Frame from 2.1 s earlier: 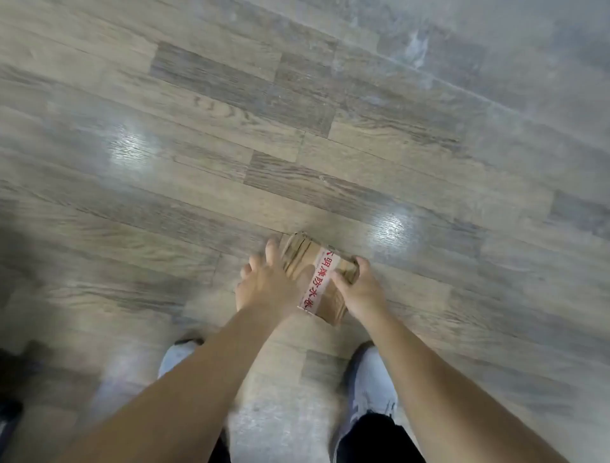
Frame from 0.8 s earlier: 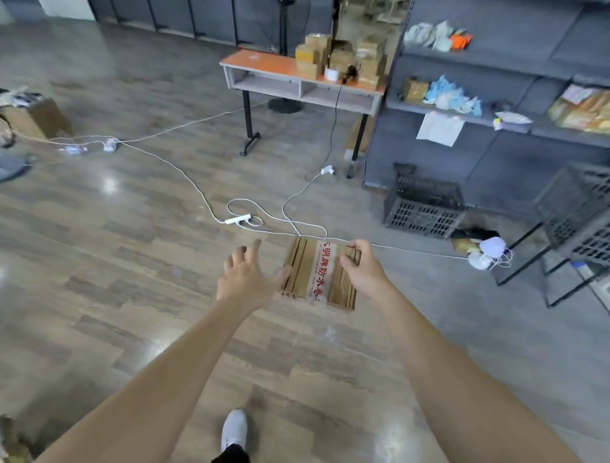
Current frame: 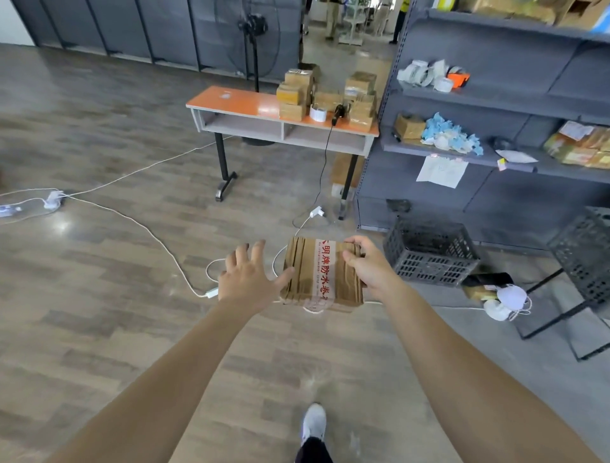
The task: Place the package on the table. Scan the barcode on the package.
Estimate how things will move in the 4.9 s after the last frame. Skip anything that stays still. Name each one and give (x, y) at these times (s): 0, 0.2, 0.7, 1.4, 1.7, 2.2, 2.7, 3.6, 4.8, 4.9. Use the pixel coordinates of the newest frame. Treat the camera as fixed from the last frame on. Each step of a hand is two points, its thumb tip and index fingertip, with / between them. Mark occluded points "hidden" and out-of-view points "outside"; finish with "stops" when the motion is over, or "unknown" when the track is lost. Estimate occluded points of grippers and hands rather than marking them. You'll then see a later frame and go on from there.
cardboard box with red-lettered white tape: (322, 274) (324, 229) (312, 164) (306, 111) (318, 96) (330, 79) stops
small yellow-taped package: (290, 94) (290, 94) (290, 94) (290, 94) (290, 94) (290, 94) (290, 94) (290, 94) (298, 91) (302, 88)
left hand: (291, 267)/(260, 237) (294, 214)/(267, 192) (291, 148)/(271, 135) (289, 97)/(277, 91) (303, 80)/(292, 73) (319, 66)/(311, 63) (322, 64)/(314, 63) (327, 67)/(319, 64) (300, 85)/(300, 83) (304, 78)/(302, 81)
right hand: (345, 252)/(342, 242) (343, 208)/(341, 201) (325, 145)/(325, 139) (316, 94)/(317, 92) (328, 81)/(329, 79) (337, 65)/(340, 64) (336, 64)/(340, 62) (330, 74)/(335, 71) (308, 85)/(310, 84) (313, 80)/(314, 81)

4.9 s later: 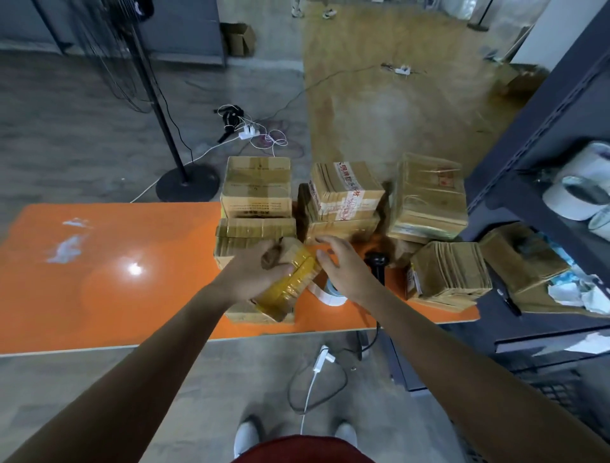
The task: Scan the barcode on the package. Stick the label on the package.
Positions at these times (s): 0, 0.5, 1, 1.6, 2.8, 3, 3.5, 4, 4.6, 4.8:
small yellow-taped package: (287, 281) (318, 264) (337, 275) (339, 280) (339, 246) (339, 247) (332, 263) (330, 272) (326, 278) (327, 277)
black handheld barcode scanner: (377, 267) (377, 267) (377, 267) (381, 281) (417, 251) (419, 248) (403, 270) (400, 267) (407, 270) (407, 270)
roll of white labels with blue backing: (333, 293) (333, 293) (333, 293) (333, 293) (333, 293) (333, 293) (333, 293) (341, 290) (350, 285) (354, 284)
left hand: (294, 265)/(283, 250) (306, 232)/(305, 248) (329, 268)/(323, 276) (330, 277)/(325, 284) (331, 244)/(322, 244) (331, 245)/(321, 245) (324, 260)/(314, 267) (320, 270)/(317, 276) (311, 274)/(318, 285) (314, 275)/(320, 286)
right hand: (317, 251)/(315, 239) (342, 239)/(341, 234) (363, 245)/(360, 244) (372, 290)/(376, 290) (384, 250)/(384, 257) (387, 248)/(387, 254) (377, 278)/(378, 283) (372, 282)/(374, 286) (345, 293)/(350, 282) (351, 278)/(354, 274)

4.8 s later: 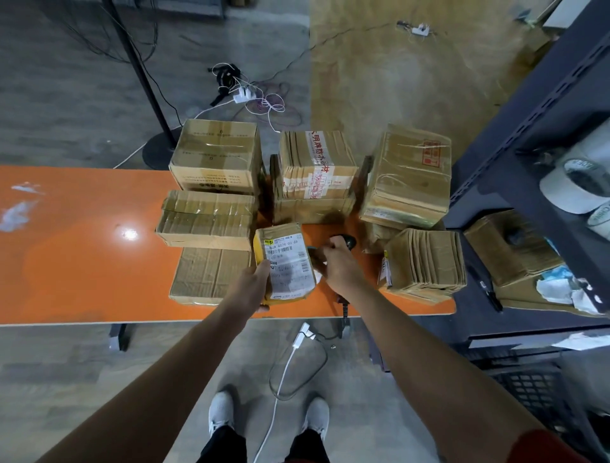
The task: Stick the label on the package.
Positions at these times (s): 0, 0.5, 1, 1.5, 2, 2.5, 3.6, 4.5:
small yellow-taped package: (284, 263) (296, 259) (297, 264) stops
roll of white labels with blue backing: (317, 270) (337, 237) (331, 233) (304, 253) (270, 219) (287, 232) (301, 236) (303, 241)
left hand: (266, 261)/(275, 272) (285, 256)/(280, 269) (286, 249)/(271, 242) (295, 246)/(307, 236) (275, 213)/(272, 211) (284, 217)/(286, 225) (291, 224)/(291, 231) (295, 229)/(296, 236)
right hand: (314, 263)/(319, 259) (349, 234)/(351, 247) (343, 224)/(342, 229) (311, 230)/(307, 235) (294, 223)/(299, 218) (306, 222)/(311, 205) (321, 227)/(321, 223) (320, 234)/(322, 230)

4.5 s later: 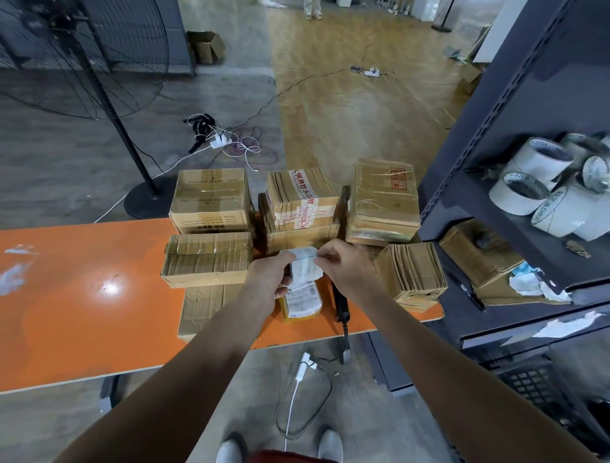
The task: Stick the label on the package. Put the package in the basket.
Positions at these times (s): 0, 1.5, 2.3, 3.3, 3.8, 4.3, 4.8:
roll of white labels with blue backing: (303, 265) (346, 259) (324, 254) (303, 255) stops
small white sticker label: hidden (353, 239) (341, 241) (306, 303) (297, 310) (296, 312) (301, 317)
left hand: (293, 256)/(295, 262) (344, 259)/(338, 262) (318, 249)/(312, 239) (277, 298)/(281, 291) (278, 312)/(283, 291) (283, 313)/(293, 300) (285, 297)/(284, 300)
right hand: (316, 258)/(317, 254) (368, 244)/(370, 245) (355, 244)/(356, 244) (314, 290)/(323, 301) (302, 292)/(312, 297) (297, 301)/(304, 288) (303, 284)/(309, 285)

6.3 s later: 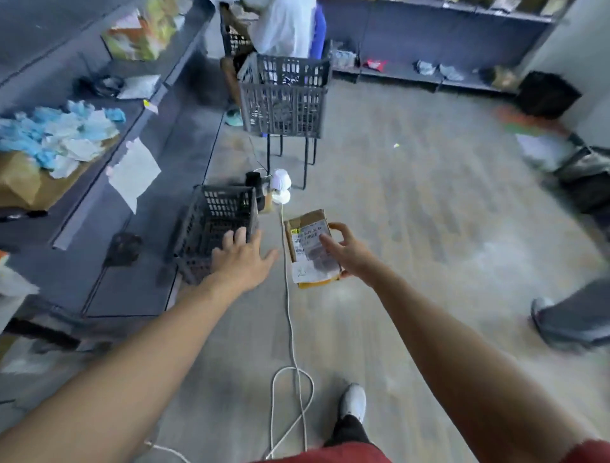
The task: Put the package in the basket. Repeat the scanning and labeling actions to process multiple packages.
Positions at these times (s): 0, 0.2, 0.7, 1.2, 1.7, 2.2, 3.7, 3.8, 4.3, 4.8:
small yellow-taped package: (313, 248) (376, 215) (328, 160) (238, 135) (206, 176) (203, 249) (205, 256) (205, 256) (205, 256) hidden
small white sticker label: (313, 270) (371, 238) (331, 179) (248, 148) (218, 186) (211, 256) (219, 205) (219, 205) hidden hidden
left hand: (277, 245)/(258, 225) (346, 213)/(323, 199) (299, 162)/(277, 157) (214, 143)/(192, 150) (198, 182)/(179, 191) (194, 244)/(176, 250) (191, 153)/(166, 170) (196, 162)/(168, 179) (155, 252)/(86, 301) outside
right hand: (320, 236)/(325, 230) (383, 203)/(385, 198) (330, 149)/(329, 148) (234, 122)/(234, 126) (200, 168)/(200, 171) (197, 245)/(197, 245) (189, 143)/(168, 138) (190, 148)/(163, 142) (146, 230)/(81, 212) outside

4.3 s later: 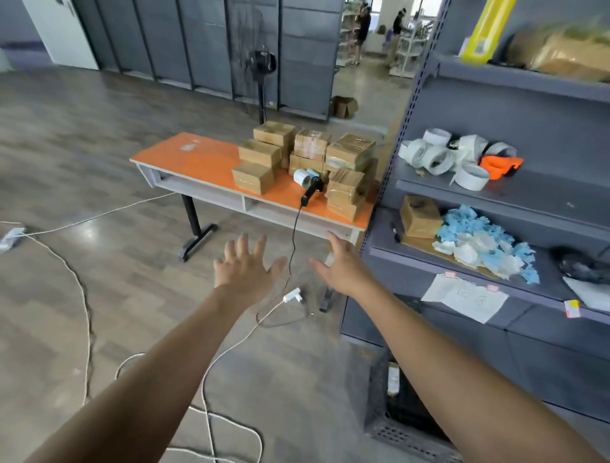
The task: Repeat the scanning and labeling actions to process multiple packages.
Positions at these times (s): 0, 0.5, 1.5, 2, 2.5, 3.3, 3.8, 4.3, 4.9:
black handheld barcode scanner: (311, 190) (311, 190) (311, 190) (311, 190) (311, 190) (311, 190) (311, 190) (312, 190) (302, 164)
small brown cardboard box with shipping label: (254, 177) (254, 177) (254, 177) (261, 176) (275, 179) (274, 186) (284, 187) (284, 191) (280, 181)
left hand: (283, 255)/(263, 230) (258, 189)/(246, 170) (244, 168)/(240, 159) (250, 175)/(253, 167) (264, 176)/(265, 163) (259, 178)/(260, 182) (269, 182)/(265, 188) (274, 187)/(266, 194) (272, 181)/(269, 173)
right hand: (309, 257)/(327, 230) (276, 193)/(293, 175) (251, 173)/(270, 163) (258, 172)/(273, 169) (285, 167)/(295, 169) (283, 170)/(286, 171) (297, 180)/(305, 176) (308, 187)/(317, 187) (297, 159)/(298, 164)

